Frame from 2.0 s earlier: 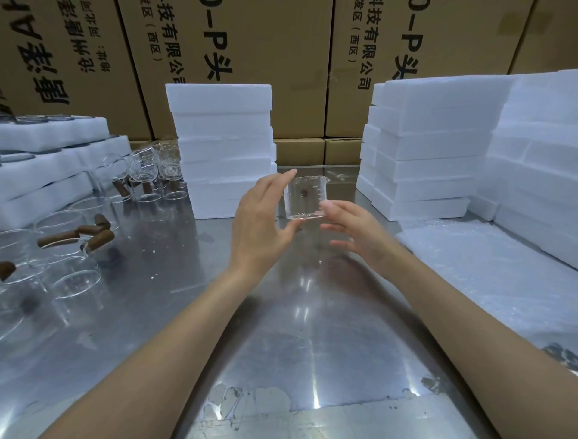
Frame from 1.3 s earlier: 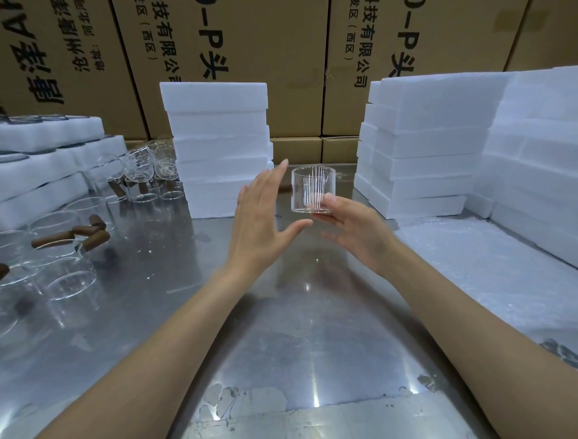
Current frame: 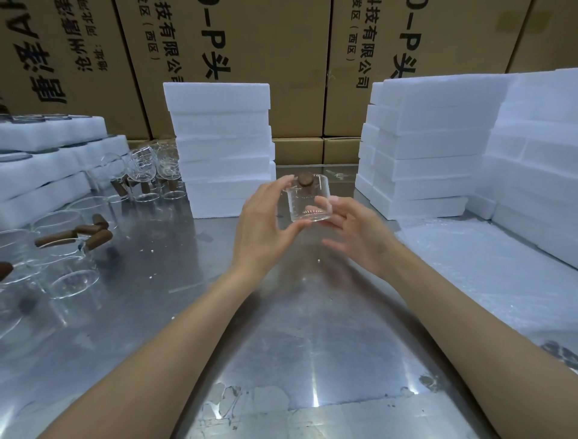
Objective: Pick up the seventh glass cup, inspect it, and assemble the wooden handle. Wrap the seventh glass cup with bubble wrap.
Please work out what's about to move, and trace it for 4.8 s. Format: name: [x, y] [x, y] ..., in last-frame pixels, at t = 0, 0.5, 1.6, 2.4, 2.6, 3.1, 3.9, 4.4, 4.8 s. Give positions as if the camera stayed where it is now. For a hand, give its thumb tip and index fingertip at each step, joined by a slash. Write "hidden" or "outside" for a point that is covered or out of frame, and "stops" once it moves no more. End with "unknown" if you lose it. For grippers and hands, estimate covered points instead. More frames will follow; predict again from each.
glass cup with wooden handle: [309, 197] [314, 195] [315, 209] [319, 233] stops
bubble wrap bag: [492, 270] [492, 270] [492, 270] [492, 270] [508, 266] [497, 258] [307, 200] [315, 216] [335, 225]
left hand: [313, 216]/[296, 180] [317, 215]/[297, 162] [319, 238]/[304, 185] [314, 229]/[300, 205] [313, 228]/[302, 207] [299, 208]/[298, 199] [213, 175]/[232, 177] [269, 176]/[231, 162] [315, 219]/[311, 195]
right hand: [323, 200]/[309, 201] [316, 205]/[312, 205] [347, 196]/[344, 200] [391, 213]/[393, 206] [412, 236]/[415, 235] [416, 175]/[411, 176] [357, 182]/[358, 201] [348, 179]/[365, 202] [360, 173]/[367, 211]

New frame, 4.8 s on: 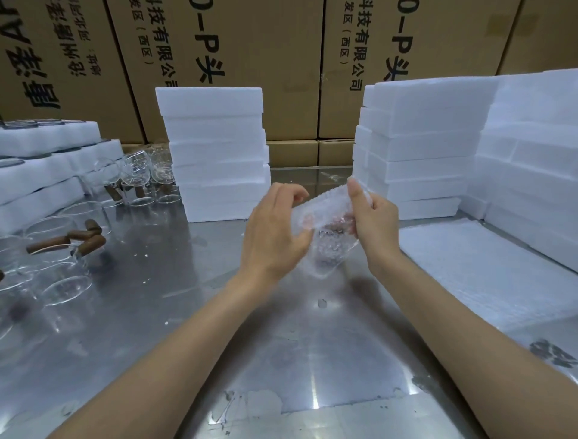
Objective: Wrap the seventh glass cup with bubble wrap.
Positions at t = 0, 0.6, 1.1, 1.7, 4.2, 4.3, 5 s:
glass cup with wooden handle: [313, 235] [311, 236] [360, 177] [363, 165] [306, 206] [305, 207] [303, 235]
bubble wrap bag: [323, 228] [293, 225] [297, 209] [301, 245] [339, 229] [338, 229] [348, 241]
left hand: [308, 221]/[304, 197] [258, 188]/[263, 182] [255, 198]/[267, 189] [264, 214]/[269, 213] [290, 181]/[296, 185] [282, 191]/[295, 184] [318, 251]/[308, 212]
right hand: [353, 176]/[360, 213] [329, 213]/[331, 235] [396, 199]/[375, 188] [392, 179]/[381, 179] unknown

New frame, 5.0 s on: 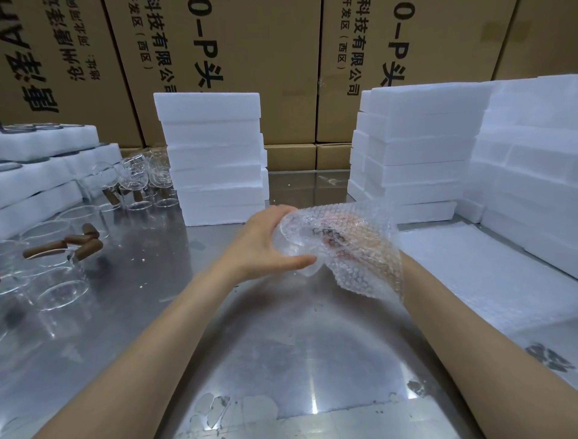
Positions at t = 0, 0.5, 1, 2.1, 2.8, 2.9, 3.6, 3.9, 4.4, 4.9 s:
glass cup with wooden handle: [300, 239] [262, 232] [301, 244] [302, 253] [309, 250] [308, 251] [304, 251] [308, 249] [307, 247] [342, 239]
bubble wrap bag: [343, 246] [283, 182] [326, 205] [297, 234] [314, 247] [313, 248] [303, 247] [315, 246] [311, 245] [340, 240]
left hand: [314, 255]/[305, 216] [277, 201]/[272, 217] [317, 246]/[310, 227] [314, 253]/[315, 228] [317, 249]/[299, 256] [324, 251]/[305, 256] [310, 254]/[296, 259] [314, 254]/[310, 243] [323, 261]/[300, 259] [302, 213]/[281, 179]

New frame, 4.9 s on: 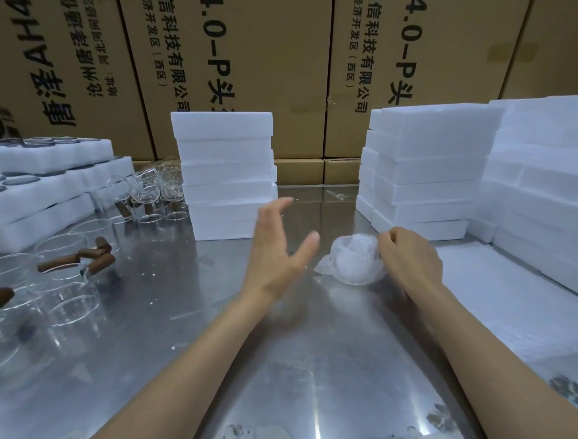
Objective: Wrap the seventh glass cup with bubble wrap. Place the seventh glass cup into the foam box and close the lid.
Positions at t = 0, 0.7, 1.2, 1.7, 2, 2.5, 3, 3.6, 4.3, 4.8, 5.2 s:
glass cup with wooden handle: [355, 260] [350, 260] [350, 260] [350, 260] [350, 260] [361, 260] [370, 261] [375, 219] [271, 244] [266, 251] [259, 255]
bubble wrap bag: [352, 260] [335, 263] [335, 263] [335, 263] [335, 263] [363, 259] [372, 261] [372, 219] [270, 243] [267, 250] [254, 254]
white foam box lid: [223, 125] [220, 125] [235, 110] [263, 228] [270, 241] [270, 241] [288, 240] [226, 183] [227, 185] [235, 186] [236, 185]
white foam box base: [225, 150] [222, 150] [235, 138] [264, 261] [271, 276] [287, 270] stops
left hand: [315, 233]/[294, 198] [178, 127]/[191, 139] [189, 114]/[209, 123] [218, 266]/[217, 241] [237, 286]/[225, 266] [255, 263]/[231, 201] [273, 272]/[255, 222] [217, 216]/[222, 214] [218, 215]/[225, 216] [223, 216]/[231, 217] [228, 216]/[234, 216]
right hand: [391, 237]/[390, 254] [274, 133]/[263, 141] [298, 123]/[287, 121] [329, 236]/[324, 232] [329, 255]/[331, 245] [397, 228]/[391, 224] [387, 247]/[386, 251] [406, 217]/[405, 219] [300, 226]/[294, 236] [290, 232]/[283, 235] [254, 250]/[247, 228]

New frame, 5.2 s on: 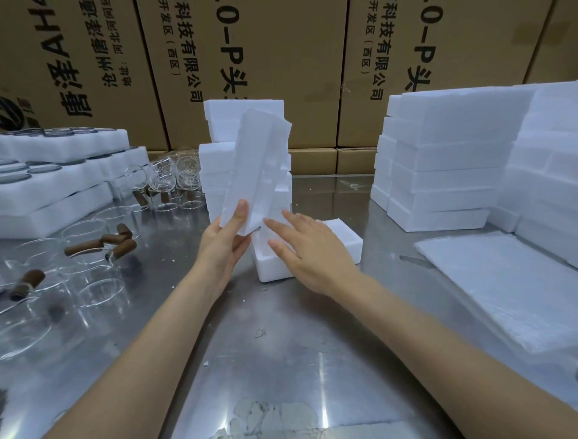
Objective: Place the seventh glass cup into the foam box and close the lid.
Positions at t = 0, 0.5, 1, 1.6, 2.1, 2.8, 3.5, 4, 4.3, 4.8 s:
bubble wrap bag: [278, 237] [292, 237] [292, 237] hidden hidden hidden hidden hidden hidden hidden
white foam box lid: [256, 170] [262, 169] [304, 199] [303, 218] [305, 225] [299, 223] [330, 221] [341, 197] [343, 190] [344, 184]
white foam box base: [307, 252] [307, 252] [307, 252] [307, 252] [307, 252] [304, 259] [332, 253] [341, 223] [341, 212] [342, 205]
left hand: [248, 202]/[252, 202] [251, 200]/[251, 200] [286, 223]/[258, 192] [293, 238]/[266, 203] [295, 242]/[269, 210] [263, 212]/[252, 199] [320, 255]/[281, 201] [329, 225]/[317, 193] [328, 214]/[314, 184] [332, 210]/[314, 175]
right hand: [272, 236]/[265, 215] [289, 219]/[284, 196] [373, 180]/[349, 178] [353, 200]/[353, 207] [352, 213]/[352, 219] [346, 210]/[337, 197] [379, 206]/[368, 206] [346, 211]/[363, 189] [351, 205]/[359, 186] [352, 198]/[361, 178]

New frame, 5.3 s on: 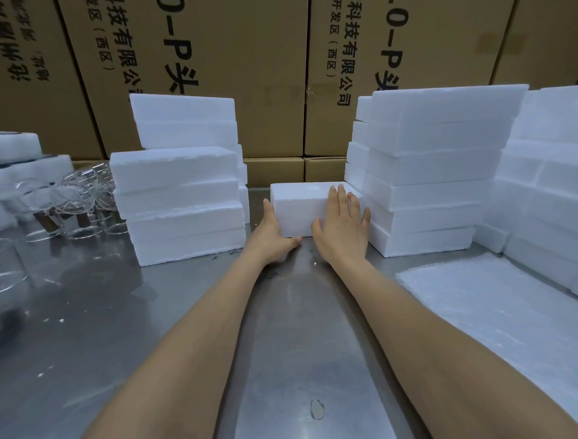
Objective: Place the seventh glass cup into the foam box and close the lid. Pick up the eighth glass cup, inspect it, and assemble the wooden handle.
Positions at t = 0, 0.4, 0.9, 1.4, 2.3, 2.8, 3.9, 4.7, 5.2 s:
white foam box base: [309, 225] [309, 225] [315, 236] stops
glass cup with wooden handle: outside outside outside outside [266, 303] [272, 285] [289, 282] [271, 298] [300, 273]
left hand: [301, 236]/[262, 196] [295, 246]/[261, 204] [262, 291]/[270, 271] [87, 336]/[67, 289] [299, 320]/[306, 238] [315, 301]/[261, 226] [267, 267]/[293, 251] [309, 291]/[275, 269] [329, 309]/[294, 238]
right hand: [322, 216]/[337, 186] [322, 222]/[337, 186] [329, 269]/[335, 238] [341, 295]/[346, 266] [319, 273]/[318, 300] [302, 276]/[308, 298] [338, 261]/[324, 282] [318, 275]/[309, 296] [343, 256]/[332, 272]

